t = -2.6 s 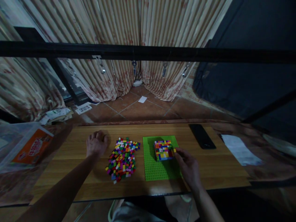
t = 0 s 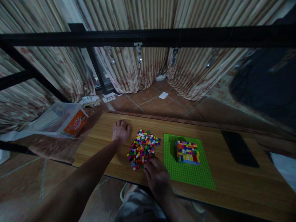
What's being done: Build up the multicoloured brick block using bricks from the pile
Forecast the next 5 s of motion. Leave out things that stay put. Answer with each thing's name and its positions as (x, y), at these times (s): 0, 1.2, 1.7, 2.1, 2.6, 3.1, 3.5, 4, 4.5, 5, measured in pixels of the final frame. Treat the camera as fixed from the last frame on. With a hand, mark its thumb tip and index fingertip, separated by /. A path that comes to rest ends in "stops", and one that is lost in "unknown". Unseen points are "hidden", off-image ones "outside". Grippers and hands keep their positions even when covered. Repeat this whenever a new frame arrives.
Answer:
small red brick: hidden hidden hidden hidden hidden (200, 161) (197, 153) (194, 151) stops
right hand: (147, 167)/(144, 168) (154, 166)/(151, 168) (155, 161)/(153, 164) (152, 158)/(151, 161) (156, 159)/(153, 160) (203, 162)/(196, 158) (201, 155)/(195, 151) (199, 152)/(194, 152) (197, 156)/(193, 151) (196, 159)/(195, 152)

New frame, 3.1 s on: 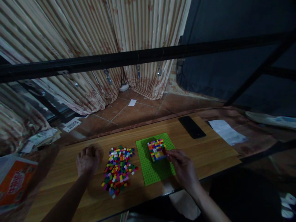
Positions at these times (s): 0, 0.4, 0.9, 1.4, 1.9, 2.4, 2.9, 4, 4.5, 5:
small red brick: (167, 155) (164, 148) (162, 148) (163, 148) (162, 148) hidden hidden hidden hidden hidden
right hand: (168, 155)/(164, 154) (167, 149)/(163, 147) (166, 147)/(163, 149) (165, 151)/(163, 148) (166, 154)/(164, 148) (145, 176)/(140, 173) (138, 170)/(137, 173) (163, 149)/(162, 149) (163, 148)/(163, 147) (163, 151)/(161, 149)

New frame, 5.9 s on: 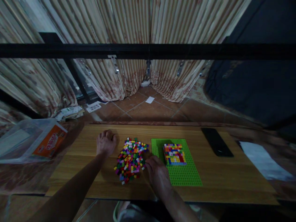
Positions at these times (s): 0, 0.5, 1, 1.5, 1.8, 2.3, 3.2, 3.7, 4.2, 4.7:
small dark brick: hidden hidden hidden hidden hidden hidden (142, 167) (145, 165) (177, 157) (176, 154)
right hand: (148, 162)/(144, 165) (176, 155)/(172, 153) (175, 151)/(172, 151) (175, 149)/(174, 150) (175, 148)/(174, 151) (175, 149)/(174, 151) (144, 168)/(141, 171) (149, 167)/(146, 169) (181, 158)/(177, 157) (180, 156)/(176, 154)

